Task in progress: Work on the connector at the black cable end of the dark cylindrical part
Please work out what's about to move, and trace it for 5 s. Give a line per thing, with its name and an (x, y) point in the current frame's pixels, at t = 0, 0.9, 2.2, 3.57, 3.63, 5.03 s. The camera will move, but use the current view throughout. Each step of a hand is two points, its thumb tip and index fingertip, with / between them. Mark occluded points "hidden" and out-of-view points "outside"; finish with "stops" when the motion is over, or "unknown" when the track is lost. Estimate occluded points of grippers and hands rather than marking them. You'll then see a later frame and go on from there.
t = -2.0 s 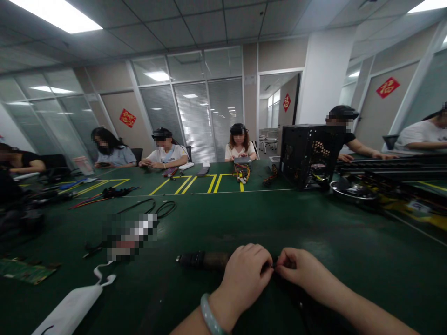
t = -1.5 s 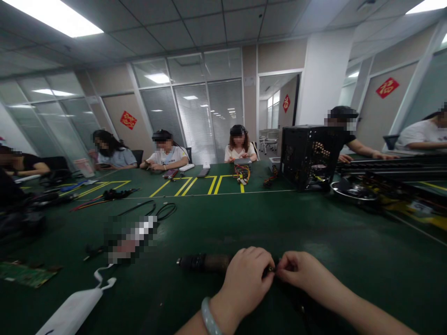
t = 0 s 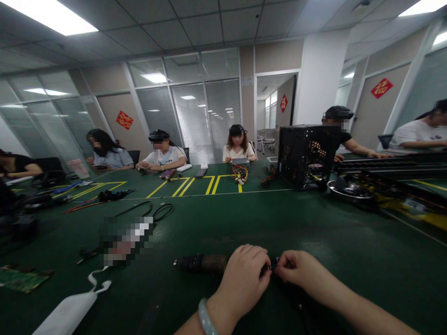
left hand: (269, 273)/(271, 268) (269, 273)/(274, 268) (268, 273)/(273, 269) (265, 273)/(276, 258) (267, 275)/(279, 257) (288, 304)/(289, 273)
right hand: (278, 270)/(280, 275) (278, 270)/(280, 274) (277, 269)/(279, 273) (276, 265)/(270, 265) (278, 264)/(273, 263) unknown

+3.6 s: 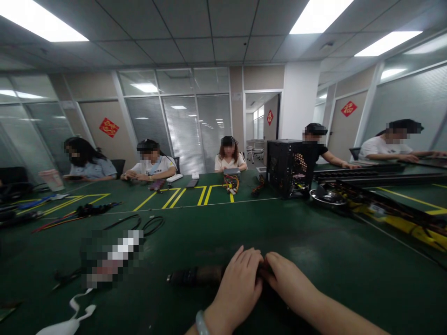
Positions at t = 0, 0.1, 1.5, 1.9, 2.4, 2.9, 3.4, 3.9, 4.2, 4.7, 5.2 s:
dark cylindrical part with black cable: (220, 275) (221, 276) hidden hidden hidden (219, 259) (221, 262) (220, 264) stops
left hand: (258, 279)/(267, 264) (260, 280)/(269, 262) (279, 305)/(279, 276) (279, 308)/(279, 277) (275, 287)/(273, 253) (242, 255)/(248, 243) (249, 266)/(252, 257) (251, 269)/(251, 263) (251, 271)/(254, 267) (252, 270)/(256, 267) (251, 271)/(258, 266)

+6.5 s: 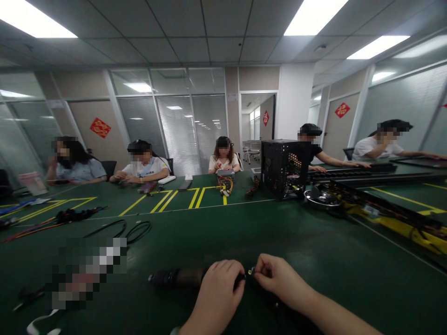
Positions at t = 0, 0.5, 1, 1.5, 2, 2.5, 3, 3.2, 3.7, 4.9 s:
right hand: (257, 276)/(257, 277) (258, 282)/(255, 282) stops

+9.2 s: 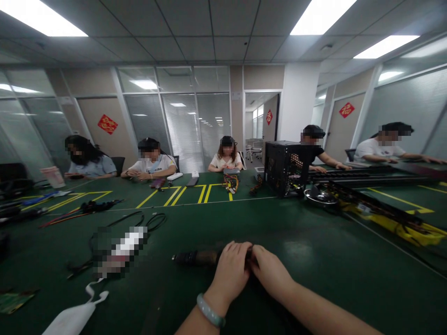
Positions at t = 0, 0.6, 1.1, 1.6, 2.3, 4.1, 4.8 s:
dark cylindrical part with black cable: (218, 257) (228, 254) (367, 248) (387, 253) (420, 261) hidden (222, 245)
left hand: (243, 263)/(254, 247) (248, 263)/(254, 240) (248, 264)/(251, 243) (249, 263)/(252, 244) (232, 247)/(228, 233) (222, 232)/(221, 224) (240, 255)/(241, 236)
right hand: (255, 260)/(249, 259) (270, 255)/(267, 252) (414, 278)/(424, 295) unknown

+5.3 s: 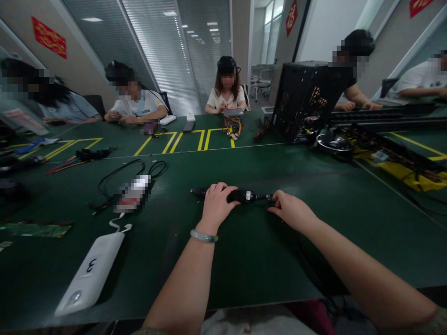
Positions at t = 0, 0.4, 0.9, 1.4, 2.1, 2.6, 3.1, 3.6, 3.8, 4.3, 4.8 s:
left hand: (239, 201)/(237, 188) (236, 204)/(235, 192) (253, 207)/(257, 194) (255, 201)/(258, 196) stops
right hand: (272, 208)/(272, 203) (273, 211)/(269, 205) (270, 207)/(268, 207) (266, 194)/(264, 195) (263, 200)/(262, 202) (263, 202)/(264, 199) (264, 198)/(264, 200) stops

